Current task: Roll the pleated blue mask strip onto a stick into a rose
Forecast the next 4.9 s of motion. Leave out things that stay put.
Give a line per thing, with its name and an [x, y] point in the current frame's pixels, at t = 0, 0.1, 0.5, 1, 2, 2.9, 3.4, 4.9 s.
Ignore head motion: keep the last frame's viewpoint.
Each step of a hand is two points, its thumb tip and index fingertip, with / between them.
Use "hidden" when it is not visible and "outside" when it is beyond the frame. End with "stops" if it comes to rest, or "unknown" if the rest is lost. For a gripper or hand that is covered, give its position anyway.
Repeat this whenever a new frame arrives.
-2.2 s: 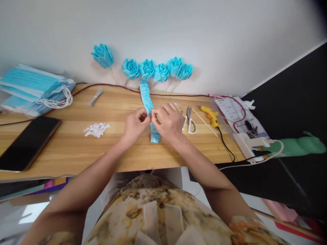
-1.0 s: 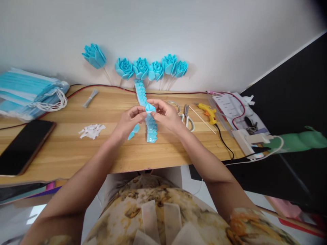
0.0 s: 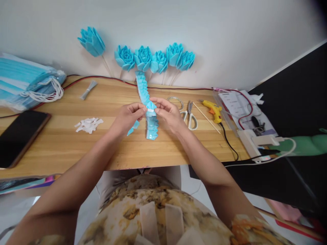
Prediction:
left hand: [149, 110]/[143, 117] [148, 110]/[142, 117] [150, 111]/[146, 116] [150, 113]/[145, 115] [149, 111]/[145, 113] [143, 106]/[143, 109] [146, 109]/[148, 108] [147, 110]/[149, 114]
right hand: [153, 110]/[149, 100] [155, 108]/[148, 101] [151, 113]/[146, 103] [152, 114]/[144, 103] [153, 110]/[154, 112] [154, 108]/[153, 111] [153, 110]/[151, 112] [153, 112]/[152, 115]

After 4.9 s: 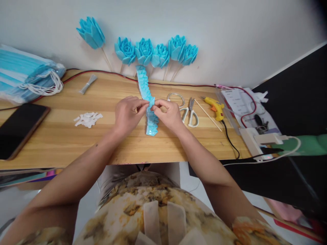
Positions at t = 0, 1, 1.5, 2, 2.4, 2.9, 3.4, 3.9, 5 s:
folded blue mask petal: [152, 103] [150, 103] [150, 102] [148, 101] [150, 100] [151, 102] [151, 103] [150, 103] [120, 73]
left hand: [147, 105]/[150, 109] [147, 104]/[148, 108] [142, 97]/[144, 97] [144, 101]/[143, 104] [149, 105]/[146, 106] [149, 107]/[148, 109] [149, 108]/[149, 109] [149, 107]/[148, 108] [98, 77]/[98, 87]
right hand: [153, 107]/[152, 111] [153, 108]/[153, 112] [154, 106]/[153, 111] [158, 101]/[152, 102] [153, 105]/[152, 110] [153, 107]/[155, 111] [152, 108]/[155, 112] [152, 108]/[153, 112] [116, 105]/[115, 104]

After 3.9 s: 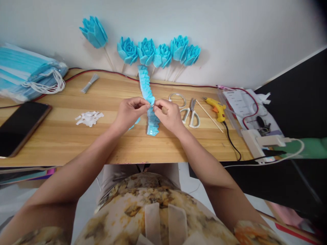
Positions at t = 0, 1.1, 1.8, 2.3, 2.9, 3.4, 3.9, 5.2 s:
folded blue mask petal: [152, 103] [120, 72] [154, 119] [157, 143] [152, 137] stops
left hand: [150, 106]/[149, 108] [100, 75]/[100, 86] [152, 115]/[148, 116] [142, 134]/[146, 133] [144, 135]/[145, 136] [145, 132]/[144, 135] [145, 131]/[144, 134] [140, 132]/[144, 131]
right hand: [154, 108]/[154, 112] [118, 105]/[116, 103] [159, 114]/[153, 109] [163, 140]/[163, 140] [159, 136]/[158, 137] [159, 135]/[156, 137] [158, 135]/[156, 137] [183, 135]/[173, 130]

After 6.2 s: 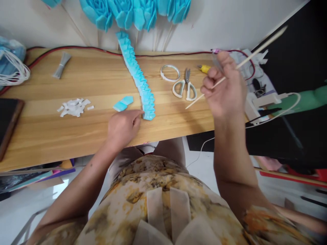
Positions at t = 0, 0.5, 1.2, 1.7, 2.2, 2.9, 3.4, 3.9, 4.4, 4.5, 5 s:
wooden stick: [232, 70] [174, 78] [169, 72] [184, 69] [175, 79] [188, 74] [180, 76] [180, 78] [171, 86] [172, 85] [171, 80]
left hand: [135, 117]/[143, 113] [136, 117]/[143, 115] [137, 118]/[143, 117] [137, 117]/[142, 117] [133, 117]/[142, 113] [137, 117]/[144, 118] [137, 117]/[144, 117] [136, 117]/[144, 117] [136, 118]/[144, 120] stops
right hand: [220, 61]/[214, 65] [179, 43]/[166, 92] [187, 30]/[171, 82] [221, 21]/[183, 71] [183, 62]/[163, 91] [217, 39]/[176, 84] [191, 50]/[170, 94] [196, 43]/[171, 93] [167, 68]/[160, 101] [178, 62]/[164, 99] [184, 54]/[165, 90]

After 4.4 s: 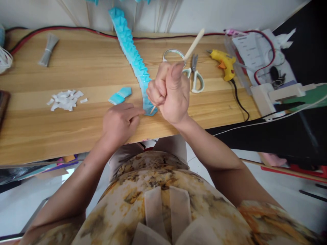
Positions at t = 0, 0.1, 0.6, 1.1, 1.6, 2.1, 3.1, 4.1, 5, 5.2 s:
folded blue mask petal: [125, 92] [125, 92] [125, 92] [125, 92] [125, 92] [125, 92] [139, 65] [139, 72] [144, 69] [144, 69]
wooden stick: [176, 73] [177, 72] [176, 65] [256, 37] [212, 81] [216, 85] stops
left hand: [134, 113]/[144, 115] [136, 114]/[144, 115] [136, 113]/[144, 115] [137, 114]/[144, 114] [140, 114]/[141, 115] [92, 84]/[95, 88] [143, 57]/[132, 56] [141, 60]/[131, 72] [137, 67]/[140, 69] [139, 65]/[142, 72]
right hand: [172, 43]/[162, 93] [188, 34]/[167, 91] [197, 23]/[168, 79] [258, 1]/[236, 40] [204, 67]/[200, 66] [163, 83]/[157, 84] [144, 50]/[142, 45] [141, 68]/[145, 77] [142, 65]/[145, 72] [143, 67]/[145, 72]

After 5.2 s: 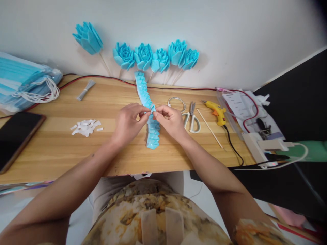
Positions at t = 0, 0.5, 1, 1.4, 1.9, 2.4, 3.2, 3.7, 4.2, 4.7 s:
left hand: [149, 112]/[151, 115] [149, 114]/[149, 117] [147, 106]/[144, 106] [151, 114]/[145, 118] [150, 111]/[145, 116] [148, 112]/[149, 113] [147, 115]/[149, 117] [149, 114]/[149, 117] [144, 105]/[143, 105] [153, 115]/[146, 118]

